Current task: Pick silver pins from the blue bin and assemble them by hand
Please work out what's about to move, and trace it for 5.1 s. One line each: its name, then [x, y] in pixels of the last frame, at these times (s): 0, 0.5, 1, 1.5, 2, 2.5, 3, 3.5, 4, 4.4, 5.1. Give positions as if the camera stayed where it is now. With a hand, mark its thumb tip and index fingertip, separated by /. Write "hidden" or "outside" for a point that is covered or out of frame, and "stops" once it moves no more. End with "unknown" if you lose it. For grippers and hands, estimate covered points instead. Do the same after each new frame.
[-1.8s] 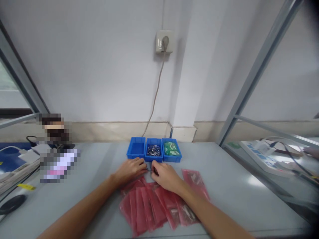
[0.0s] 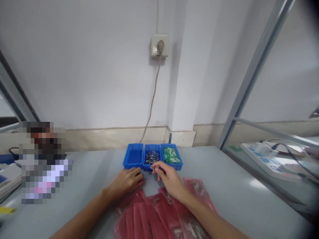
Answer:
small silver pin: hidden hidden hidden hidden hidden [147, 182] [148, 182] [149, 181] [149, 179] [148, 174] [156, 162]
left hand: [145, 181]/[141, 181] [146, 181]/[141, 181] [145, 182]/[142, 181] [144, 181]/[144, 181] [145, 183]/[145, 183] [146, 184]/[146, 185] [146, 182]/[146, 184] [145, 182]/[145, 184] [146, 182]/[145, 184] [147, 183]/[146, 182] [146, 187]/[146, 180]
right hand: [156, 168]/[152, 169] [155, 165]/[158, 173] [153, 170]/[152, 174] [150, 182]/[148, 181] [151, 182]/[151, 185] [150, 184]/[152, 187] [153, 181]/[152, 185] [151, 179]/[151, 181] [152, 177]/[150, 179] [151, 170]/[155, 174] [156, 163]/[154, 163]

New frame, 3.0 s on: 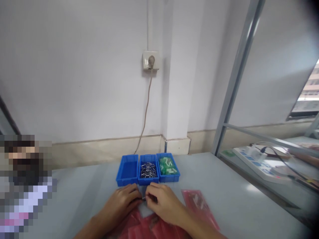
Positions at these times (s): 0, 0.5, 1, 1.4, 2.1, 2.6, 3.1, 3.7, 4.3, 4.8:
small silver pin: [144, 199] [144, 198] [145, 196] [143, 190] [151, 175] [146, 181] [146, 177] hidden hidden hidden
small silver pin: hidden hidden hidden hidden hidden hidden hidden [144, 195] [147, 186] [146, 181]
left hand: [141, 199]/[141, 202] [141, 199]/[141, 201] [142, 200]/[140, 201] [142, 200]/[141, 200] [141, 205]/[141, 197] [142, 201]/[142, 197] [141, 201]/[141, 194] [141, 196]/[142, 197] [141, 198]/[142, 197] [141, 199]/[138, 193]
right hand: [149, 198]/[148, 203] [147, 195]/[147, 198] [147, 193]/[145, 195] [146, 185]/[150, 189] [151, 177]/[149, 177] [146, 183]/[150, 188] [148, 178]/[145, 179] [148, 197]/[145, 199] [149, 188]/[149, 191] [150, 181]/[147, 187]

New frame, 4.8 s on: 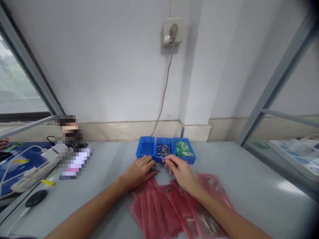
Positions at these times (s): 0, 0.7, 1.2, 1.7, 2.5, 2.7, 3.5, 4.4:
small silver pin: hidden [159, 171] [160, 171] [163, 163] [168, 155] hidden hidden hidden
right hand: [166, 159]/[164, 164] [169, 152]/[166, 153] [163, 172]/[161, 173] [166, 160]/[165, 168] [171, 152]/[168, 158] [170, 153]/[166, 149] [163, 174]/[163, 176] [164, 171]/[162, 174]

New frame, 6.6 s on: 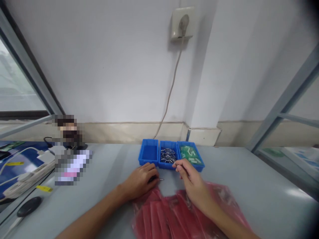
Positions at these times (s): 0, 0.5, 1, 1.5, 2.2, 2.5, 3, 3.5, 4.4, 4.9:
left hand: [158, 180]/[157, 181] [160, 186]/[164, 180] [161, 182]/[163, 182] [160, 181]/[161, 181] stops
right hand: [178, 165]/[173, 168] [177, 165]/[172, 167] [177, 166]/[173, 169] [172, 171]/[175, 172] [174, 167]/[173, 169] [171, 170]/[173, 170] [175, 166]/[172, 169] [171, 170]/[173, 170] [170, 171]/[171, 171] [170, 171]/[174, 177]

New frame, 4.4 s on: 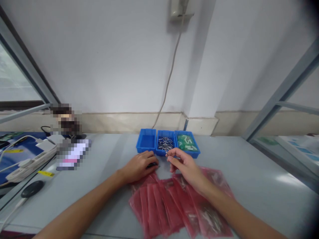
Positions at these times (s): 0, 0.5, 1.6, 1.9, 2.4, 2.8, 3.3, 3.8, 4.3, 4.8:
small silver pin: hidden hidden hidden hidden hidden [160, 166] [160, 167] [162, 163] [162, 160] [167, 155]
right hand: [167, 156]/[168, 156] [167, 155]/[171, 162] [170, 150]/[168, 149] [164, 168]/[161, 165] [164, 168]/[163, 169] [164, 167]/[162, 167] [165, 167]/[164, 170] [165, 163]/[164, 165] [165, 157]/[168, 160] [169, 151]/[170, 158]

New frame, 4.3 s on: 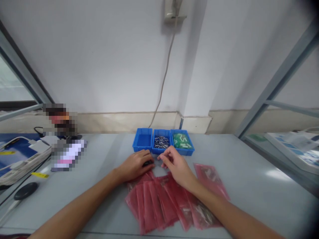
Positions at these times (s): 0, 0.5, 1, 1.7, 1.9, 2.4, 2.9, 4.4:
small silver pin: [158, 158] [163, 153] [159, 154] [161, 150] [161, 152] stops
right hand: [161, 155]/[163, 158] [164, 149]/[165, 156] [160, 154]/[160, 156] [162, 151]/[161, 152] [162, 153]/[161, 153] [160, 156]/[165, 158] [161, 154]/[160, 155] [162, 155]/[164, 155]

